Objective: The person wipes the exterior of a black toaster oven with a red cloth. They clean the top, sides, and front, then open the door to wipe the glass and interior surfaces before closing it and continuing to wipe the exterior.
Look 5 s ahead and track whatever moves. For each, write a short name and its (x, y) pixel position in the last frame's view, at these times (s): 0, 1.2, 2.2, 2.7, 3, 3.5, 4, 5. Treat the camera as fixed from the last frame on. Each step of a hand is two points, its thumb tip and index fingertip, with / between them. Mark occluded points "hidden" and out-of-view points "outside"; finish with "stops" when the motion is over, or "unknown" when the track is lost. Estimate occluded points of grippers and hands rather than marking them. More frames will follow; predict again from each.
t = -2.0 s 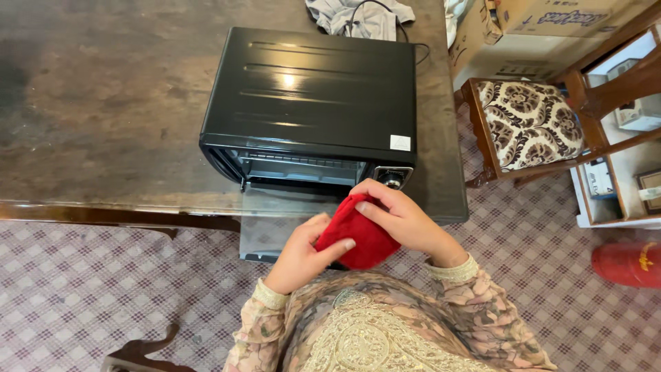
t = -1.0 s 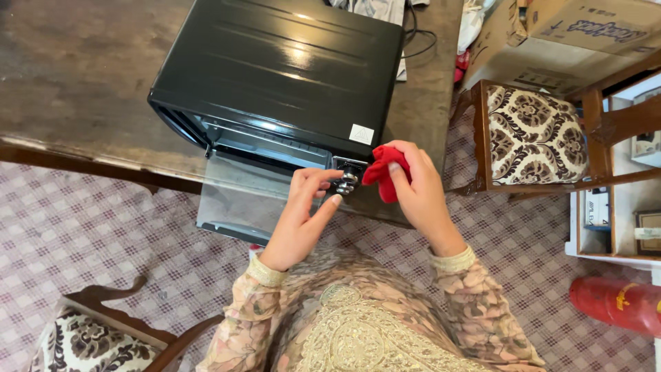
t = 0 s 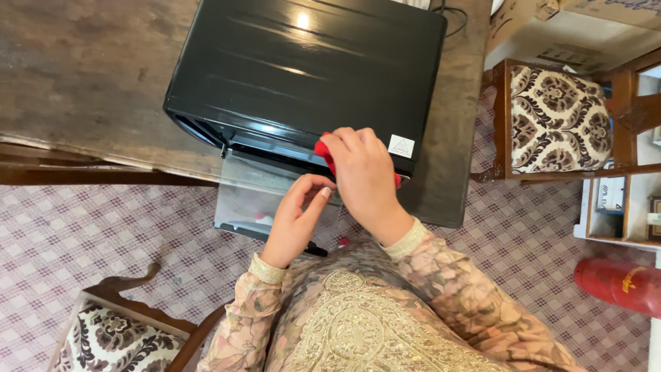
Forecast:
red cloth: (325, 153) (350, 156) (149, 85) (109, 138) (163, 141) (226, 186) (284, 229) (311, 227)
left hand: (327, 192)/(332, 188) (324, 188)/(330, 187) (194, 161)/(203, 161) (130, 161)/(140, 158) (161, 153)/(135, 125) (216, 200)/(204, 192) (280, 243)/(273, 243) (285, 238)/(272, 230)
right hand: (331, 159)/(324, 139) (354, 143)/(346, 138) (169, 91)/(164, 83) (114, 136)/(108, 128) (169, 141)/(157, 127) (240, 193)/(233, 162) (301, 248)/(298, 189) (323, 222)/(309, 212)

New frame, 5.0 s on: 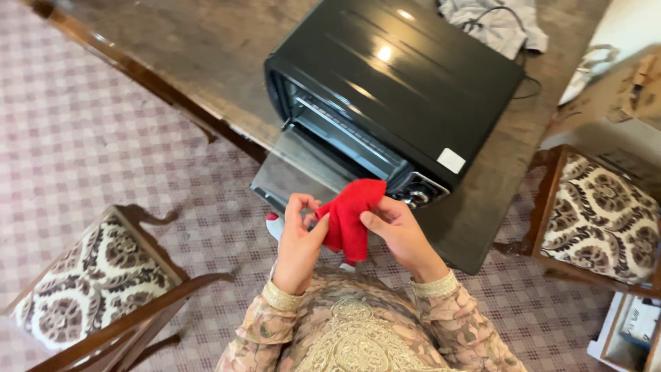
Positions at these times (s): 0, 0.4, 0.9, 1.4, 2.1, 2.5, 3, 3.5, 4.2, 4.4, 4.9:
red cloth: (352, 215) (282, 164) (279, 107) (278, 109) (277, 109) (277, 120) (278, 134) (260, 128) (477, 147) (475, 144) (356, 77)
left hand: (328, 216)/(319, 206) (265, 175)/(276, 166) (196, 142)/(207, 144) (194, 142)/(201, 145) (208, 150)/(215, 151) (212, 158)/(217, 160) (188, 145)/(196, 147) (238, 149)/(243, 153) (275, 113)/(275, 108) (269, 130)/(263, 123) (246, 136)/(240, 130)
right hand: (364, 214)/(353, 202) (277, 184)/(280, 157) (269, 104)/(294, 105) (269, 107)/(286, 112) (270, 106)/(280, 107) (267, 119)/(281, 119) (278, 129)/(285, 122) (276, 123)/(268, 109) (463, 152)/(480, 145) (456, 154)/(477, 143) (338, 96)/(353, 76)

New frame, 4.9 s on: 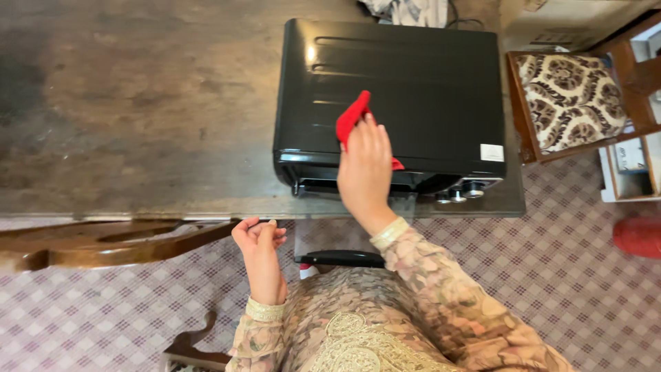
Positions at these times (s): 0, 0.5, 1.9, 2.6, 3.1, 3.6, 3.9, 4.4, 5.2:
red cloth: (354, 122) (224, 137) (330, 285) (455, 333) (485, 326) (485, 330) (474, 323) (465, 333) (460, 337)
left hand: (270, 223)/(257, 220) (209, 276)/(201, 272) (275, 298)/(285, 289) (443, 312)/(448, 303) (482, 337)/(473, 328) (485, 334)/(476, 313) (472, 335)/(461, 308) (438, 350)/(437, 337) (381, 351)/(387, 347)
right hand: (344, 147)/(351, 123) (226, 160)/(222, 150) (367, 267)/(347, 247) (453, 356)/(448, 323) (503, 328)/(489, 322) (502, 343)/(485, 337) (488, 335)/(474, 332) (503, 303)/(492, 314) (536, 289)/(523, 292)

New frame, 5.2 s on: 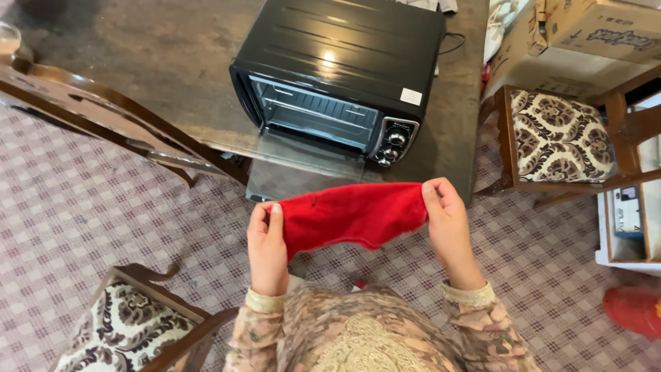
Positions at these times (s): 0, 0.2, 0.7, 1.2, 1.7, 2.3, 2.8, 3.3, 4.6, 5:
red cloth: (351, 215) (353, 210) (360, 201) (402, 222) (423, 208) (437, 182) (394, 102) (398, 64) (416, 21) (426, 93)
left hand: (277, 206)/(286, 208) (316, 213)/(319, 208) (350, 216)/(358, 196) (393, 229)/(392, 195) (420, 206)/(410, 196) (393, 175)/(389, 157) (366, 126)/(365, 117) (365, 76)/(366, 64) (374, 58)/(378, 59) (383, 53)/(386, 54)
right hand: (426, 186)/(418, 193) (390, 198)/(388, 202) (353, 222)/(366, 194) (414, 214)/(403, 205) (444, 196)/(434, 186) (458, 179)/(453, 163) (389, 125)/(394, 98) (388, 90)/(389, 60) (415, 14)/(413, 9) (435, 74)/(426, 74)

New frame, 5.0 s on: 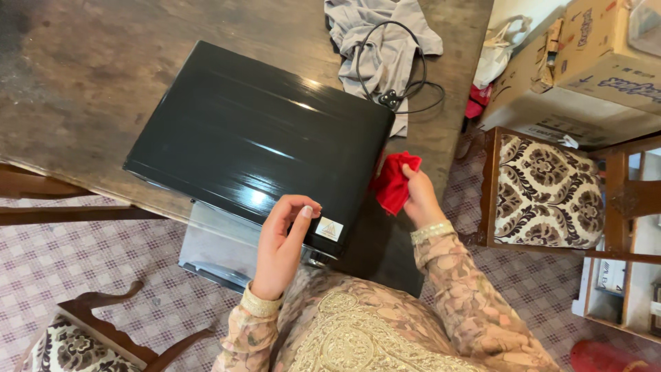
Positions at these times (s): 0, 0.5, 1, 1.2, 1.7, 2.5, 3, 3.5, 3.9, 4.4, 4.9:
red cloth: (395, 181) (404, 165) (365, 138) (362, 130) (324, 114) (195, 102) (162, 161) (231, 196) (330, 152) (254, 125) (293, 189)
left hand: (309, 210)/(315, 207) (318, 218)/(322, 217) (309, 221)/(313, 219) (309, 217)/(313, 216) (270, 207)/(268, 182) (171, 255)/(174, 236) (185, 255)/(196, 245) (205, 248)/(217, 240) (221, 245)/(232, 237) (177, 279)/(187, 270) (184, 248)/(195, 240)
right hand: (407, 161)/(397, 157) (413, 157)/(410, 141) (356, 152)/(378, 117) (352, 147)/(377, 118) (312, 127)/(332, 94) (186, 116)/(189, 83) (151, 188)/(135, 159) (220, 222)/(211, 184) (316, 169)/(321, 135) (239, 143)/(243, 107) (286, 211)/(279, 171)

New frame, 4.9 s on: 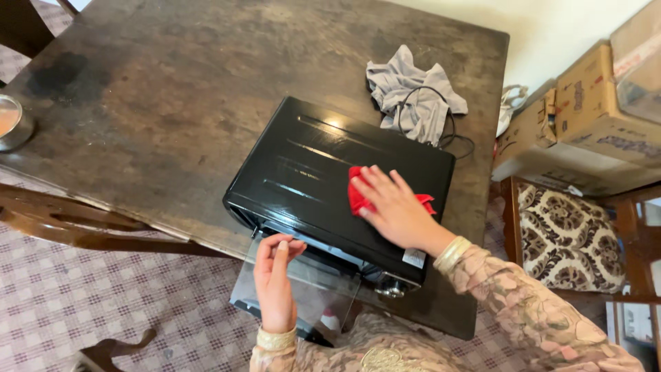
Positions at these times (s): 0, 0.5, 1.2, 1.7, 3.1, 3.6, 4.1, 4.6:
red cloth: (369, 193) (317, 144) (277, 218) (385, 264) outside outside (514, 348) (455, 268)
left hand: (282, 244)/(289, 238) (222, 278)/(229, 270) (274, 293)/(281, 286) (369, 304)/(372, 296) outside/(528, 359) (509, 361)/(508, 353) (477, 338)/(461, 324) (437, 327)/(437, 309)
right hand: (363, 213)/(356, 178) (308, 161)/(308, 132) (274, 246)/(261, 211) (387, 284)/(369, 259) (554, 339)/(530, 340) (554, 329)/(530, 330) (536, 347)/(508, 323) (464, 269)/(458, 246)

